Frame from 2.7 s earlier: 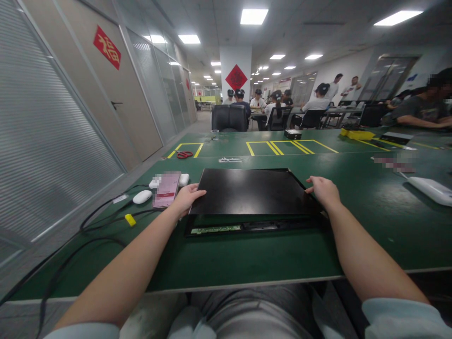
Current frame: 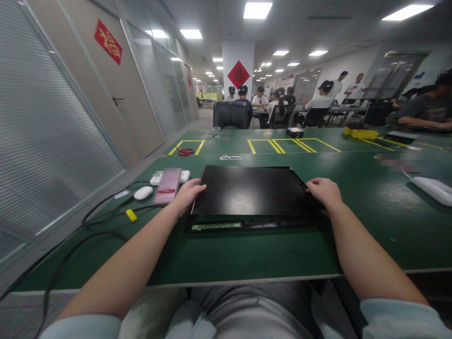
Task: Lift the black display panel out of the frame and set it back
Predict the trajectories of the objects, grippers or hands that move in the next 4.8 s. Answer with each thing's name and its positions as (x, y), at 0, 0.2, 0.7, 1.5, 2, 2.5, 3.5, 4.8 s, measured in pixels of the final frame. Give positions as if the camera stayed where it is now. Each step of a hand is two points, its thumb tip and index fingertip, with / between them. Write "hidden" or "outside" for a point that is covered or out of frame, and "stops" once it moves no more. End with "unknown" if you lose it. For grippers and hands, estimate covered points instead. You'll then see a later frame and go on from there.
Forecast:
left hand: (208, 188)/(206, 180) (208, 186)/(207, 178) (209, 194)/(204, 185) (207, 197)/(207, 190) (206, 197)/(207, 190) (206, 197)/(206, 186) (207, 198)/(205, 184) (200, 188)/(201, 174)

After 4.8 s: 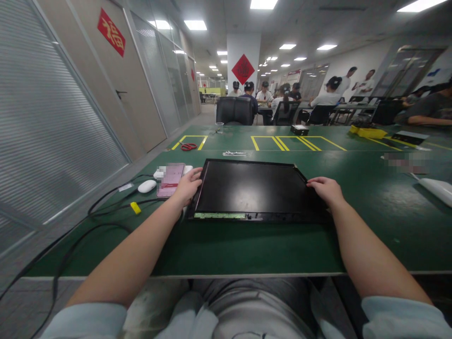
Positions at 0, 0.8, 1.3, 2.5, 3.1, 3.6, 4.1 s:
black display panel: (254, 187) (254, 186) (254, 185) (254, 184) (256, 180) (256, 174) (269, 173)
left hand: (203, 183)/(205, 170) (207, 179)/(202, 173) (212, 180)/(206, 172) (212, 182)/(212, 172) (213, 180)/(210, 163) (201, 176)/(204, 159) unknown
right hand: (310, 185)/(308, 185) (309, 185)/(306, 185) (309, 186)/(306, 185) (309, 186)/(305, 185) (308, 181)/(308, 183) (313, 173)/(306, 172) (326, 171)/(320, 168)

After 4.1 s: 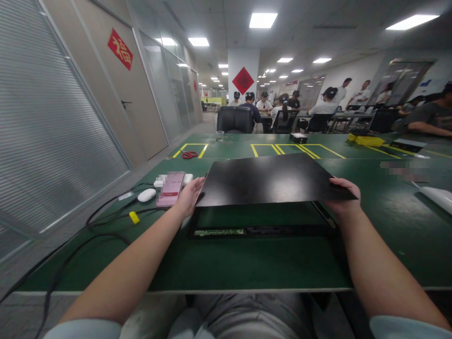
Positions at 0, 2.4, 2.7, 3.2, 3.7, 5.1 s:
black display panel: (268, 181) hidden (272, 171) (246, 182) (246, 185) (253, 193)

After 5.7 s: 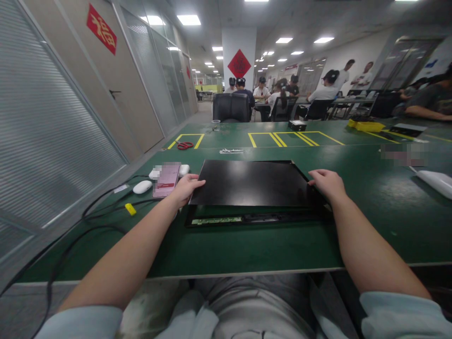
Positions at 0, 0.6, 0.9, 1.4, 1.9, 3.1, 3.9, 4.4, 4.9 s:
left hand: (208, 183)/(200, 177) (211, 184)/(201, 178) (210, 185)/(203, 176) (210, 185)/(203, 175) (211, 185)/(203, 176) (211, 186)/(205, 176) (209, 185)/(205, 177) (211, 185)/(206, 180) (211, 191)/(206, 187)

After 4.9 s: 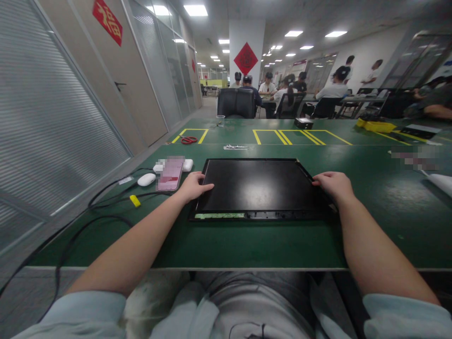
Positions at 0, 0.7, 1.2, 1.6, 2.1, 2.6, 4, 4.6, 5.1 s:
left hand: (214, 187)/(209, 183) (214, 188)/(208, 182) (215, 190)/(210, 174) (211, 211)/(219, 183) (210, 213)/(222, 183) (209, 211)/(222, 183) (195, 157)/(207, 166) (205, 186)/(207, 169) (205, 181)/(198, 157)
right hand: (314, 179)/(314, 180) (315, 179)/(314, 181) (316, 179)/(314, 181) (316, 178)/(313, 180) (316, 179)/(313, 181) (316, 180)/(314, 181) (321, 166)/(311, 173) (328, 166)/(314, 174) (313, 178)/(310, 177)

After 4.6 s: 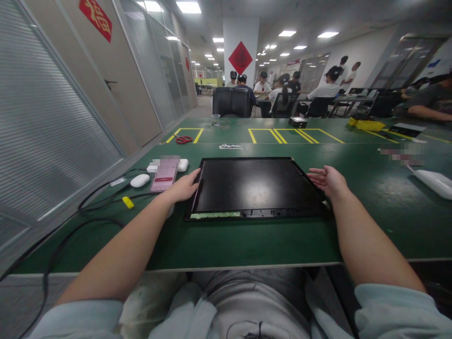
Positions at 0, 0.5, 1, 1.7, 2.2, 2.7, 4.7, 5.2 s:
black display panel: (250, 185) (251, 181) (251, 180) (251, 178) (250, 179) (251, 175) hidden (341, 161)
left hand: (201, 186)/(203, 169) (201, 180)/(194, 157) (200, 177)/(193, 162) (205, 176)/(207, 167) (209, 177)/(206, 171) (208, 172)/(207, 162) (217, 195)/(217, 185) (217, 195)/(217, 185)
right hand: (322, 164)/(309, 172) (307, 176)/(305, 175) (306, 178)/(303, 177) (306, 178)/(302, 178) (305, 178)/(302, 178) (304, 176)/(306, 169) unknown

